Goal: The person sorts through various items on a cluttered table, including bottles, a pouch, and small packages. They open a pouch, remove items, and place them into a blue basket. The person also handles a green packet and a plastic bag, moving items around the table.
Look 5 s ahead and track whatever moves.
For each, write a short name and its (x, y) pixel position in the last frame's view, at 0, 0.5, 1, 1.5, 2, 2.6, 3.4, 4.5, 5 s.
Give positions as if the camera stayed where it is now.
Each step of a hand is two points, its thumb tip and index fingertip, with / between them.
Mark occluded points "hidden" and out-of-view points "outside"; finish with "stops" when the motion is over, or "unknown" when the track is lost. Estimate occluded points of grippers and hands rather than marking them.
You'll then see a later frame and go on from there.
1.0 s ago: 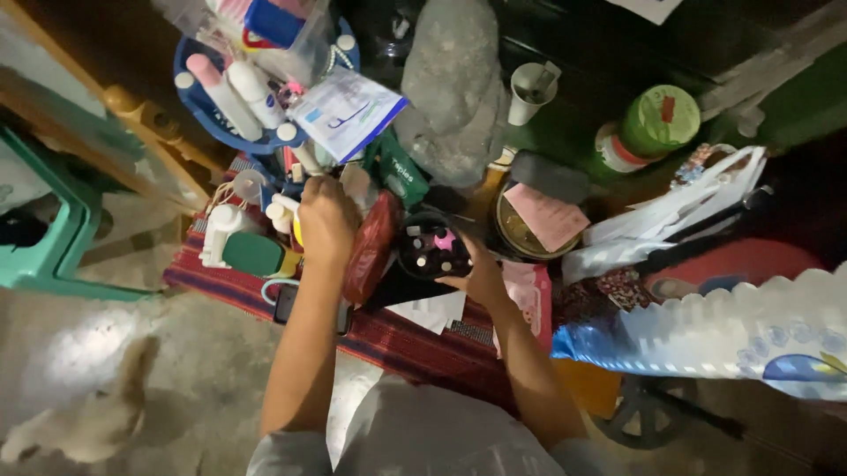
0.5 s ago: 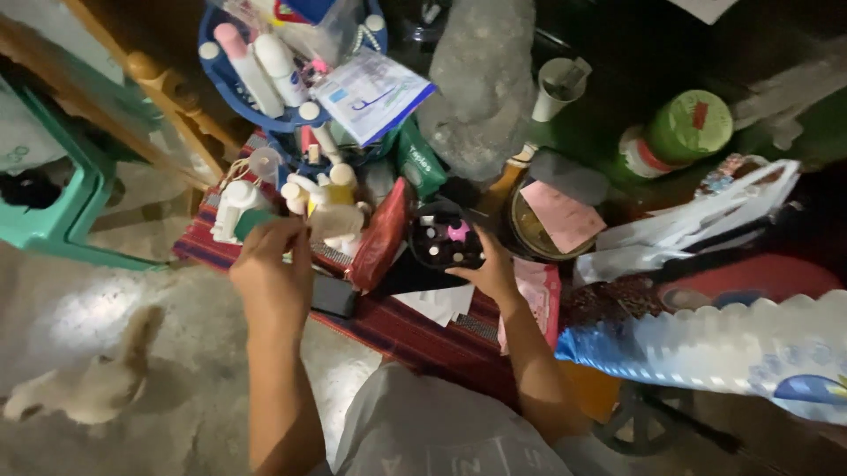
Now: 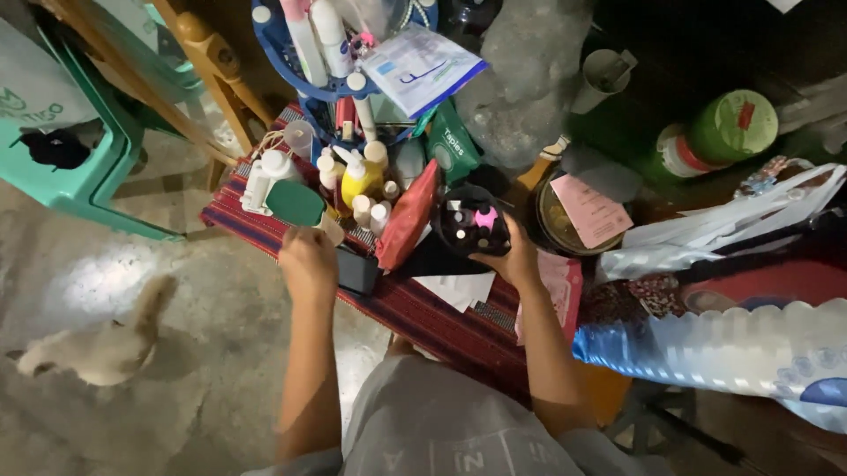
black zip pouch: (471, 225) (472, 228) (482, 257) (474, 304) (471, 304) (476, 307) (485, 302) (503, 306) (495, 280)
small pink bottle with black cap: (484, 217) (484, 217) (484, 217) (484, 217) (484, 217) (484, 217) (484, 217) (595, 181) (648, 60)
small translucent beige container: (330, 230) (342, 218) stops
left hand: (318, 239)/(320, 240) (347, 219)/(341, 224) (407, 282)/(405, 267) (449, 332)/(442, 286) (461, 322)/(463, 297) (455, 326)/(455, 298) (460, 318)/(448, 302) (502, 336)/(505, 278) (486, 271)/(496, 261)
right hand: (467, 256)/(500, 210) (467, 262)/(499, 210) (487, 279)/(510, 244) (489, 321)/(490, 283) (484, 320)/(480, 290) (484, 331)/(487, 294) (512, 281)/(510, 277) (614, 175)/(631, 165) (677, 49)/(694, 36)

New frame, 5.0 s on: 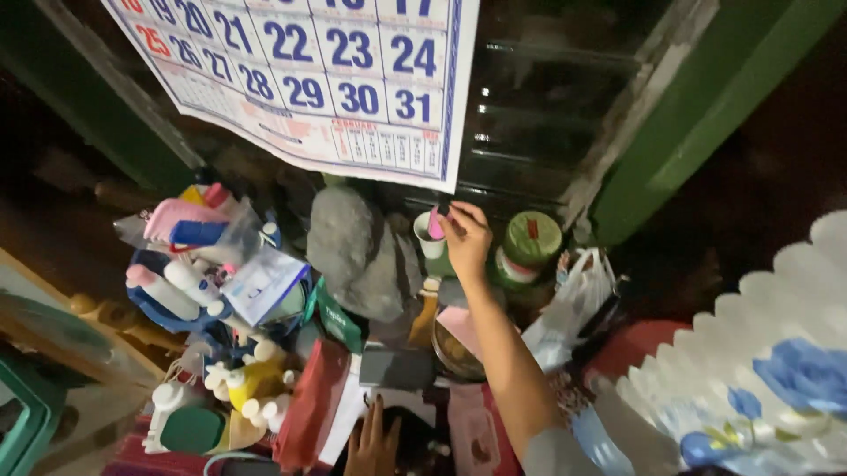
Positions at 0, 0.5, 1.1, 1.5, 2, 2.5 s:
black zip pouch: (404, 439) (411, 453) (387, 472) outside outside (391, 474)
left hand: (392, 433)/(399, 419) outside/(388, 413) outside/(344, 443) outside/(348, 464) outside outside
right hand: (441, 217)/(448, 206) (430, 232)/(440, 211) outside/(399, 429) outside/(406, 427) outside/(393, 460) outside/(414, 445)

